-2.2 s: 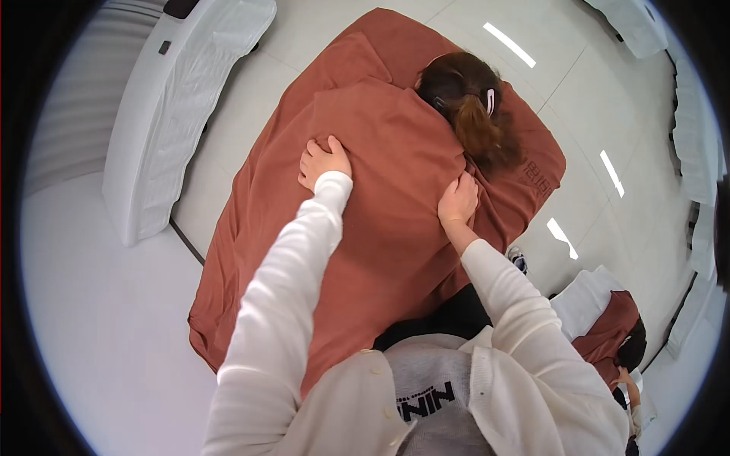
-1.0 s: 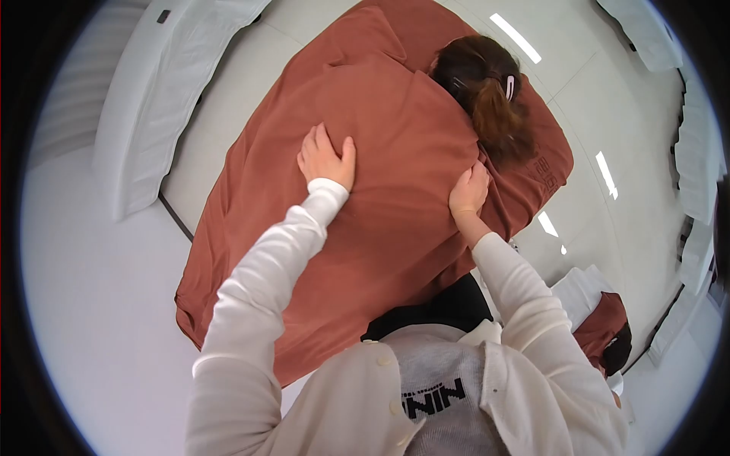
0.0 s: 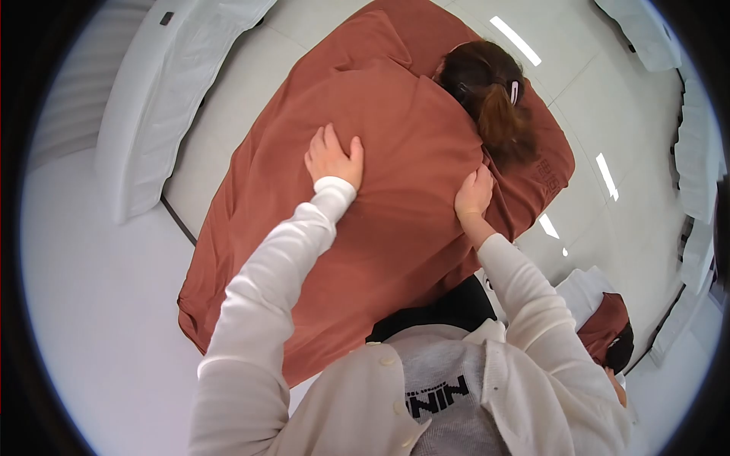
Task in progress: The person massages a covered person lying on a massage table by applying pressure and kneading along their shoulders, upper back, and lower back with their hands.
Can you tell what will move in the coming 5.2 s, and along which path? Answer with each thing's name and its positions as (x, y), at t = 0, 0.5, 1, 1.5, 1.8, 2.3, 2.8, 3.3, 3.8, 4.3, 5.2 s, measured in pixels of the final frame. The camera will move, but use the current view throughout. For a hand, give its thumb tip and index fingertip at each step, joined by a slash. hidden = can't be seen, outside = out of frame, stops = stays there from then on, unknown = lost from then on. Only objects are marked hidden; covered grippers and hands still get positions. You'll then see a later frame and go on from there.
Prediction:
left hand: (356, 138)/(328, 123) (357, 138)/(330, 123) (357, 137)/(328, 122) (358, 141)/(331, 123) (356, 118)/(330, 113) (354, 114)/(327, 113) (360, 117)/(331, 115) (359, 122)/(328, 115) (363, 120)/(331, 114) (356, 120)/(327, 112) (321, 158)/(306, 152)

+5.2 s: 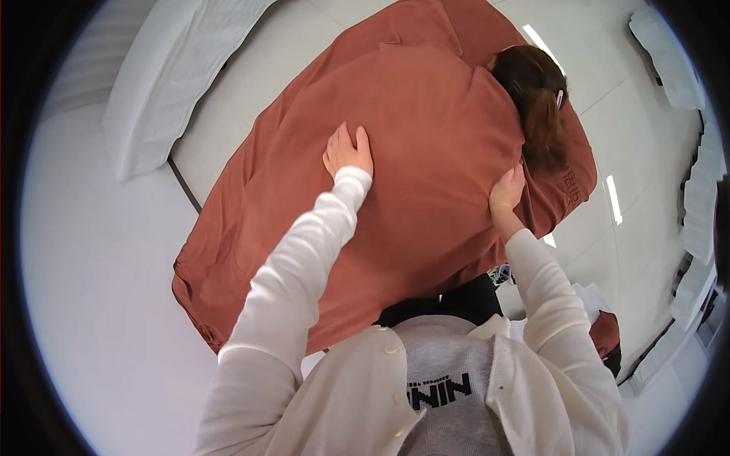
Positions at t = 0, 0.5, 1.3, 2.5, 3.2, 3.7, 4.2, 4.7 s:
left hand: (362, 129)/(344, 121) (360, 131)/(345, 123) (359, 132)/(344, 131) (363, 146)/(347, 137) (358, 132)/(348, 131) (347, 139)/(337, 142) (354, 142)/(343, 135) (362, 144)/(348, 134)

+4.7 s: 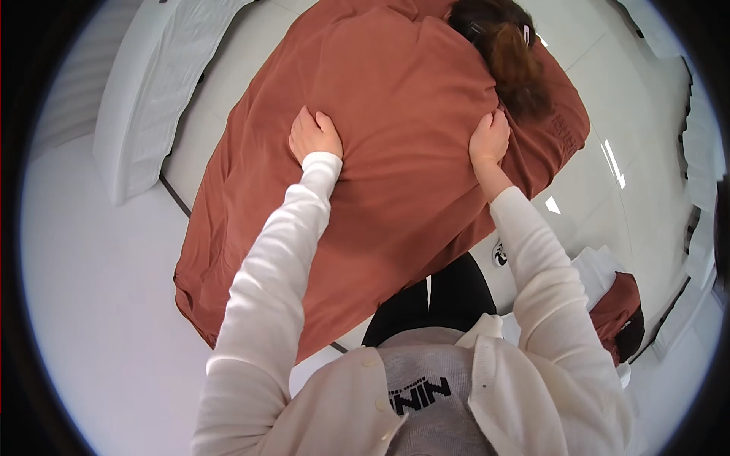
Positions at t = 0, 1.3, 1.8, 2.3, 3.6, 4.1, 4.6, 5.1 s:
left hand: (318, 113)/(305, 107) (314, 103)/(302, 97) (313, 101)/(299, 98) (324, 147)/(299, 129) (313, 134)/(296, 120) (311, 130)/(294, 117) stops
right hand: (487, 112)/(492, 109) (471, 98)/(479, 100) (481, 101)/(483, 103) (476, 76)/(476, 90) (474, 83)/(473, 95) (472, 77)/(473, 87) stops

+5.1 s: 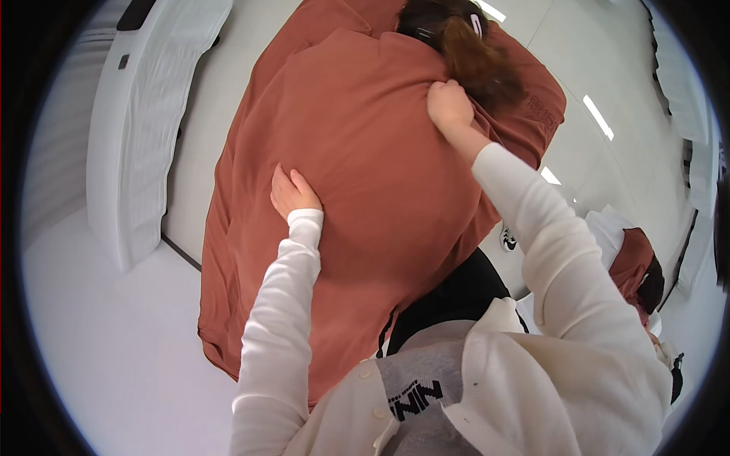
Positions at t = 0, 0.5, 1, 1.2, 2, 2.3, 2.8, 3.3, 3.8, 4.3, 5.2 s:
right hand: (440, 83)/(444, 91) (439, 84)/(441, 92) (442, 83)/(442, 92) (433, 102)/(439, 103) (441, 93)/(444, 96) (433, 105)/(441, 106) (442, 85)/(447, 91) (430, 118)/(450, 103) (415, 121)/(432, 101) (418, 128)/(433, 106) (414, 123)/(437, 102)

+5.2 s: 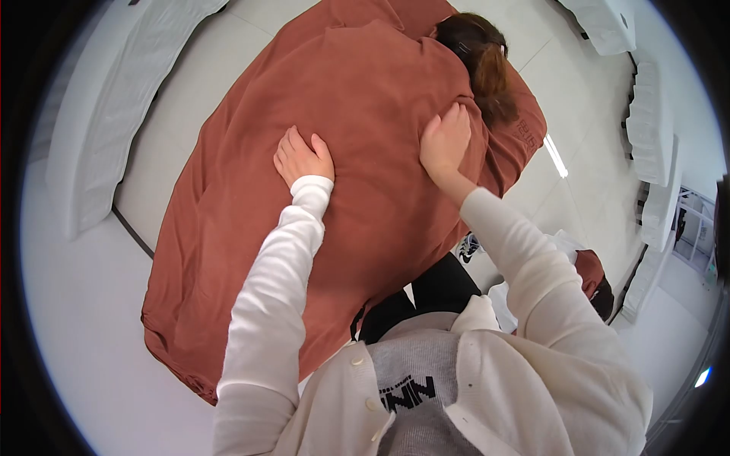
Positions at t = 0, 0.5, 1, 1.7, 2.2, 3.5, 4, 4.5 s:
right hand: (436, 118)/(458, 105) (440, 129)/(460, 112) (443, 128)/(463, 110) (435, 108)/(453, 95) (439, 108)/(457, 98) (443, 121)/(461, 108) (443, 120)/(460, 106) (422, 127)/(450, 116)

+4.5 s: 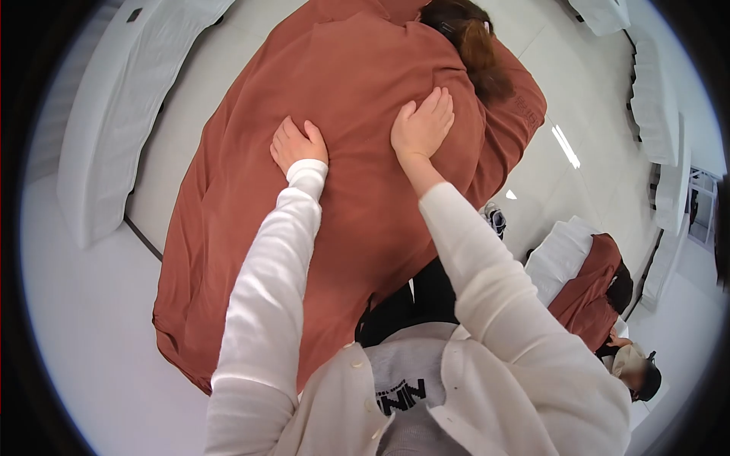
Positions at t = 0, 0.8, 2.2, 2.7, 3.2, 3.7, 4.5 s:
right hand: (411, 103)/(438, 90) (414, 111)/(438, 91) (399, 102)/(432, 81) (401, 102)/(433, 83) (401, 107)/(431, 85) (403, 105)/(431, 84) (401, 93)/(431, 76)

